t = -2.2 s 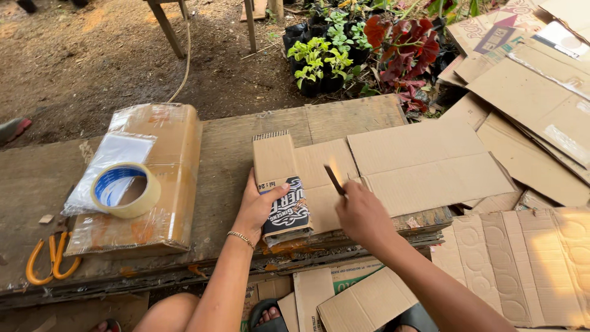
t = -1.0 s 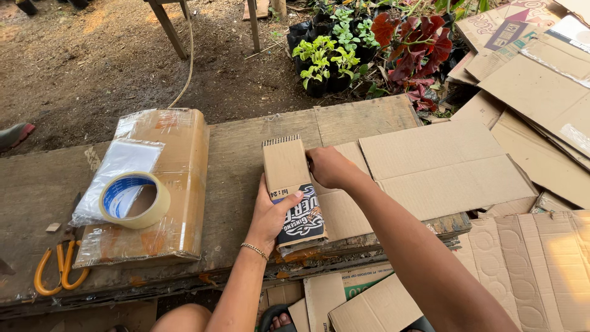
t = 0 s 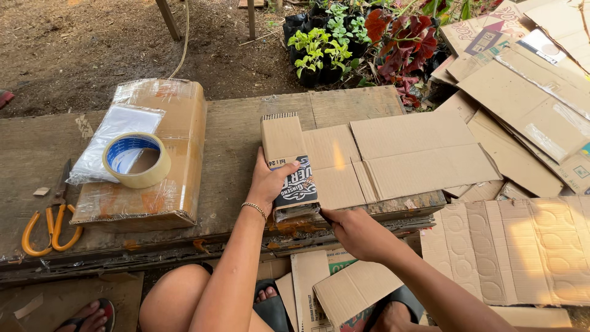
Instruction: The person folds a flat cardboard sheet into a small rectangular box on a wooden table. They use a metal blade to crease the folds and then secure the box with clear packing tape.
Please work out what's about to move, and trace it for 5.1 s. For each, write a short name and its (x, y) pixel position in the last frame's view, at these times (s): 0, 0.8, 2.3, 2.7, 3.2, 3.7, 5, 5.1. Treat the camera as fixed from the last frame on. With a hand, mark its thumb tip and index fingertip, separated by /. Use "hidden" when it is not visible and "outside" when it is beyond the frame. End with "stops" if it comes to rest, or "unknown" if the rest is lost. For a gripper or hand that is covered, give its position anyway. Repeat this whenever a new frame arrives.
printed cardboard sheet folded into a box: (309, 166) (305, 160) (292, 156) (296, 160) (309, 159) (311, 159) (307, 159) (306, 157)
metal blade: (324, 216) (383, 151) (372, 153) (372, 153) (372, 153) (372, 153) (341, 142) (334, 139)
left hand: (297, 164)/(281, 146) (297, 163)/(279, 142) (268, 160)/(271, 148) (281, 159)/(277, 143) (301, 154)/(276, 136) (314, 163)/(276, 140) (309, 160)/(272, 136) (309, 162)/(273, 137)
right hand: (336, 224)/(323, 212) (353, 153)/(359, 146) (283, 166)/(315, 143) (307, 158)/(317, 151) (322, 157)/(322, 179) (338, 154)/(344, 146) (329, 162)/(332, 155) (321, 157)/(325, 143)

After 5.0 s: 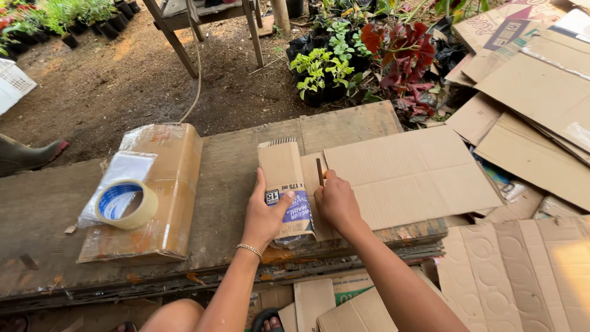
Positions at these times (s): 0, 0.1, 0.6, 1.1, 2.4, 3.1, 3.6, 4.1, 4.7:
printed cardboard sheet folded into a box: (293, 189) (292, 187) (293, 189) (295, 188) (298, 184) (296, 182) (286, 186) (297, 188) (302, 180)
metal blade: (320, 172) (313, 169) (306, 165) hidden (344, 192) stops
left hand: (292, 192)/(258, 168) (293, 193)/(260, 169) (295, 196)/(261, 172) (299, 193)/(263, 169) (302, 188)/(265, 167) (232, 185)/(259, 180) (268, 191)/(280, 178) (294, 197)/(285, 175) (310, 183)/(284, 147)
right hand: (322, 188)/(327, 180) (314, 184)/(319, 168) (312, 174)/(307, 170) (318, 179)/(315, 179) (339, 172)/(338, 176) (279, 206)/(306, 152) (284, 196)/(310, 163) (305, 192)/(311, 196) (310, 195)/(312, 191)

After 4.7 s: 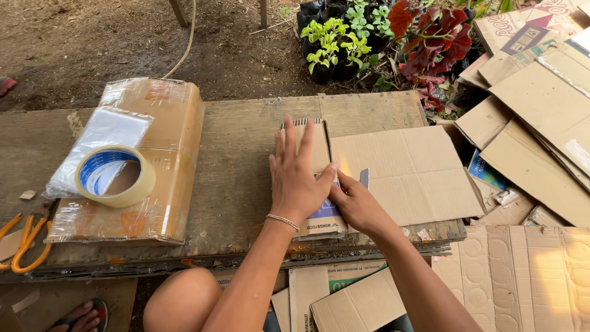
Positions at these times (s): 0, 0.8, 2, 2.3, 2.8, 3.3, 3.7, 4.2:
printed cardboard sheet folded into a box: (321, 166) (322, 177) (316, 178) (315, 176) (320, 176) (323, 176) (320, 176) (315, 178)
metal blade: (364, 180) (359, 204) hidden hidden (335, 175) (349, 245) (371, 194) (336, 149)
left hand: (330, 171)/(306, 126) (338, 164)/(333, 147) (326, 161)/(326, 148) (327, 159)/(328, 146) (330, 159)/(331, 145) (329, 159)/(331, 146) (324, 161)/(327, 148) (317, 165)/(322, 149)
right hand: (328, 184)/(326, 178) (348, 243)/(359, 228) (325, 161)/(322, 148) (325, 151)/(324, 147) (339, 176)/(332, 172) (363, 256)/(348, 234) (375, 205)/(369, 191) (327, 164)/(325, 151)

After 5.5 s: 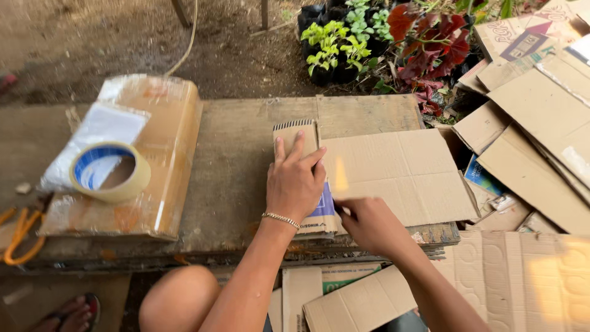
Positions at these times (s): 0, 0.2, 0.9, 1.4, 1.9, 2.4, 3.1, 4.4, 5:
printed cardboard sheet folded into a box: (315, 175) (316, 176) (316, 174) (303, 168) (284, 170) (304, 172) (314, 174) stops
metal blade: (337, 207) (347, 272) (365, 229) (377, 198) stops
left hand: (320, 164)/(324, 150) (325, 162)/(327, 149) (318, 164)/(327, 148) (246, 156)/(276, 146) (226, 168)/(268, 151) (279, 172)/(291, 156) (309, 176)/(306, 157) (288, 175)/(292, 155) (323, 168)/(313, 150)
right hand: (344, 215)/(335, 205) (374, 258)/(359, 254) (379, 173)/(377, 162) (270, 191)/(319, 143) (257, 194)/(298, 143) (298, 183)/(333, 149) (324, 185)/(328, 153) (337, 183)/(339, 152) (341, 172)/(338, 151)

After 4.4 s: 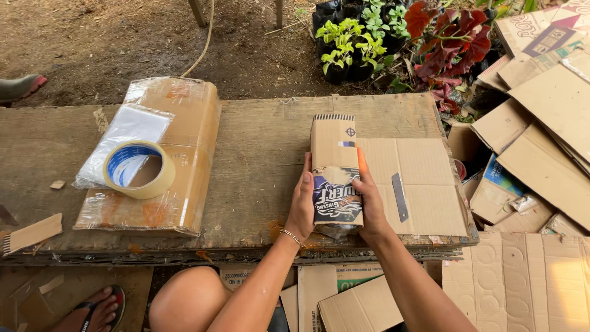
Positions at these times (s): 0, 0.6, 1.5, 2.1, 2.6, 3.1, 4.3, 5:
metal blade: (400, 196) (400, 196) (416, 229) (369, 147) (361, 147) (358, 153) (365, 254) (448, 187)
left hand: (307, 174)/(310, 154) (342, 168)/(332, 149) (334, 167)/(326, 157) (334, 168)/(326, 155) (337, 170)/(327, 155) (339, 168)/(330, 156) (343, 165)/(332, 153) (331, 167)/(320, 153)
right hand: (355, 182)/(357, 151) (359, 172)/(356, 150) (414, 237)/(414, 230) (356, 164)/(363, 143) (354, 157)/(351, 143) (362, 155)/(350, 144) (383, 266)/(373, 237) (411, 189)/(420, 183)

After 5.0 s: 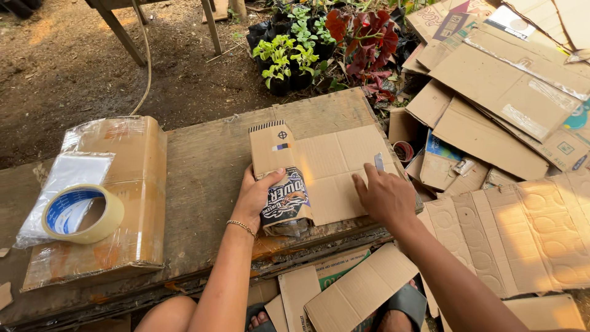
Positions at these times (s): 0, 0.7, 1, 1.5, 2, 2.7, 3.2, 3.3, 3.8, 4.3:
printed cardboard sheet folded into a box: (286, 175) (284, 173) (288, 174) (300, 174) (303, 179) (296, 180) (293, 182) stops
metal blade: (379, 164) (337, 179) (337, 179) (337, 179) (337, 179) (337, 179) (350, 173) (353, 171) (332, 137) (314, 140)
left hand: (280, 171)/(270, 160) (219, 168)/(269, 163) (260, 174)/(268, 163) (278, 163)/(270, 146) (284, 165)/(275, 140) (296, 177)/(283, 154) (309, 192)/(281, 156) (312, 204)/(279, 157) (304, 200)/(274, 157) (308, 204)/(278, 160)
right hand: (359, 175)/(367, 168) (258, 207)/(286, 148) (267, 202)/(289, 144) (303, 188)/(320, 154) (308, 190)/(318, 155) (311, 186)/(308, 170) (359, 193)/(365, 191) (365, 195)/(366, 190) (313, 163)/(320, 161) (300, 168)/(298, 151)

